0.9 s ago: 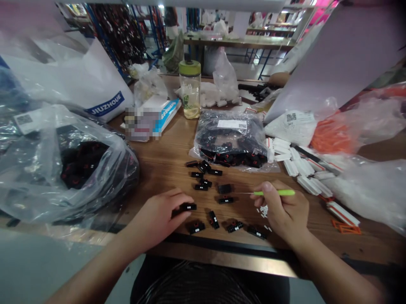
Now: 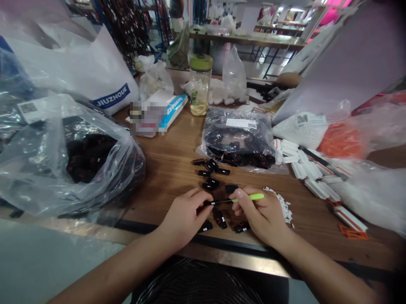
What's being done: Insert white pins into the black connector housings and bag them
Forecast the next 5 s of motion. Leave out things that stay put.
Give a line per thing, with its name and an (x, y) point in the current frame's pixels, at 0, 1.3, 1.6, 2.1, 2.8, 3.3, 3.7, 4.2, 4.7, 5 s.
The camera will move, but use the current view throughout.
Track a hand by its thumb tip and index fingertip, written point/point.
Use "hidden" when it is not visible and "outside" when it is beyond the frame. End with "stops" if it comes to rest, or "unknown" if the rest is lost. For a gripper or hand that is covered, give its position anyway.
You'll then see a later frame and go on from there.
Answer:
green-handled pick tool: (247, 198) (246, 206) (245, 207) (256, 203) (246, 220) (244, 221) (244, 225) (243, 226) (248, 228) (243, 226)
black connector housing: (208, 203) (208, 204) (208, 204) (207, 194) stops
left hand: (209, 206)/(213, 204) (209, 206)/(213, 204) (209, 207)/(213, 204) (205, 200)/(210, 195) (206, 222)/(212, 219) stops
right hand: (237, 196)/(231, 203) (233, 202)/(229, 212) (232, 201)/(231, 214) (241, 200)/(236, 208) (234, 217)/(228, 227) (232, 217)/(226, 227) (232, 220)/(226, 230) (229, 221)/(226, 232) (231, 221)/(228, 232) (229, 221)/(225, 230)

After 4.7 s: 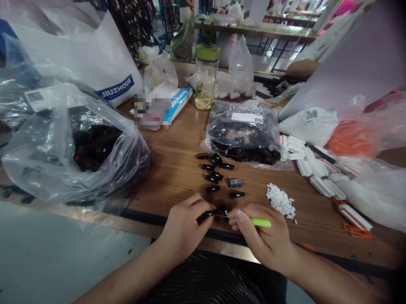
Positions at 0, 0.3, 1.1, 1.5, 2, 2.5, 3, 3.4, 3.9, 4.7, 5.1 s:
green-handled pick tool: (252, 221) (248, 219) (266, 212) (280, 202) (279, 224) (264, 225) (266, 227) (268, 227) (263, 237) (268, 252) (270, 255)
black connector housing: (206, 215) (206, 216) (206, 212) (201, 207) (193, 200) stops
black connector housing: (224, 212) (224, 212) (224, 212) (224, 212) (220, 219) stops
left hand: (208, 215)/(216, 213) (208, 214)/(215, 212) (208, 210)/(215, 207) (213, 215)/(223, 205) (222, 223)/(226, 219) stops
right hand: (236, 214)/(232, 225) (234, 214)/(229, 223) (248, 205)/(240, 215) (265, 194)/(255, 201) (262, 217)/(253, 224) (253, 218)/(246, 226) (252, 219)/(244, 227) (255, 219)/(246, 224) (248, 228)/(244, 236) (252, 236)/(244, 241) (253, 238)/(246, 243)

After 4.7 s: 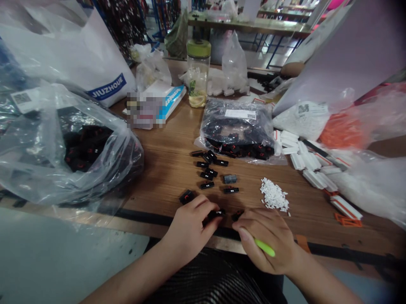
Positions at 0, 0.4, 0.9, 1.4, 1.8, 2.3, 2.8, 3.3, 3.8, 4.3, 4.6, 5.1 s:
green-handled pick tool: (259, 243) (260, 247) (254, 254) (274, 238) (278, 239) (284, 233) (286, 234) (286, 236) (287, 238) (263, 219) (263, 209) (260, 209)
left hand: (218, 218)/(219, 214) (218, 218)/(220, 214) (218, 217)/(222, 211) (221, 214)/(227, 210) (219, 213)/(223, 213) (217, 211)/(223, 215) (214, 210)/(219, 212) (213, 210)/(219, 213) (211, 215)/(219, 210) (212, 216)/(216, 215) (211, 212)/(217, 210) (211, 211)/(217, 210)
right hand: (244, 229)/(236, 234) (245, 231)/(238, 236) (239, 238)/(232, 238) (258, 222)/(245, 227) (261, 225)/(248, 229) (267, 219)/(253, 223) (268, 219)/(255, 223) (269, 221)/(256, 225) (270, 223)/(256, 226) (250, 213)/(242, 220) (251, 202)/(243, 210) (248, 203)/(240, 210)

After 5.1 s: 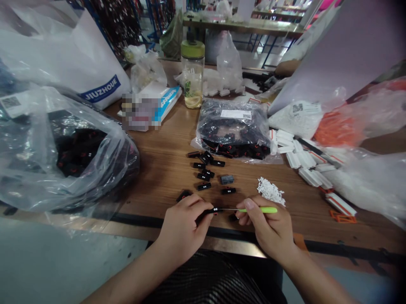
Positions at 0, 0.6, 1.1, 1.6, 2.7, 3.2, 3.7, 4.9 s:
green-handled pick tool: (256, 209) (251, 219) (254, 217) (248, 216) (283, 221) (283, 222) (283, 227) (275, 239)
black connector housing: (211, 211) (212, 211) (212, 211) (212, 211) (206, 199) stops
left hand: (209, 212)/(215, 211) (208, 213)/(214, 211) (209, 213)/(214, 211) (208, 213)/(215, 210) (233, 220)/(239, 216) stops
right hand: (245, 204)/(237, 210) (239, 213)/(234, 222) (242, 210)/(235, 219) (233, 211)/(232, 224) (271, 210)/(262, 220) (270, 212)/(261, 222) (270, 217)/(262, 225) (259, 226)/(256, 240)

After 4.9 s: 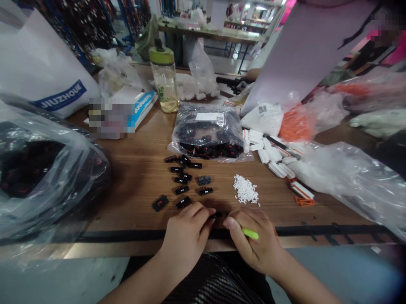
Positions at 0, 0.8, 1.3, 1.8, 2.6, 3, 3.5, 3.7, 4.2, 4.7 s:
green-handled pick tool: (244, 231) (295, 230) (293, 232) (288, 231) (283, 229) (280, 231) (275, 227) (281, 228) (278, 228) (281, 231)
black connector housing: (215, 216) (203, 209) stops
left hand: (208, 219)/(214, 215) (232, 225)/(238, 214) (233, 224)/(238, 218) (230, 224)/(231, 221) (229, 224)/(235, 223) stops
right hand: (230, 221)/(228, 234) (285, 218)/(269, 224) (287, 221)/(271, 234) (284, 220)/(267, 230) (273, 218)/(262, 230) (270, 219)/(261, 232) (267, 214)/(258, 228) (271, 216)/(260, 230) stops

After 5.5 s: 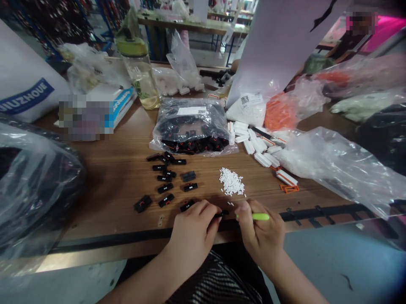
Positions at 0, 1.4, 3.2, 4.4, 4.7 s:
green-handled pick tool: (251, 216) (283, 190) (288, 190) stops
bunch of black connector housings: (166, 165) (166, 165) (171, 170) outside hidden
left hand: (216, 218)/(220, 217) (202, 202)/(200, 184) (171, 178)/(173, 168) (6, 145)/outside (137, 156)/(136, 146)
right hand: (243, 205)/(240, 219) (275, 181)/(269, 183) (278, 181)/(275, 188) unknown

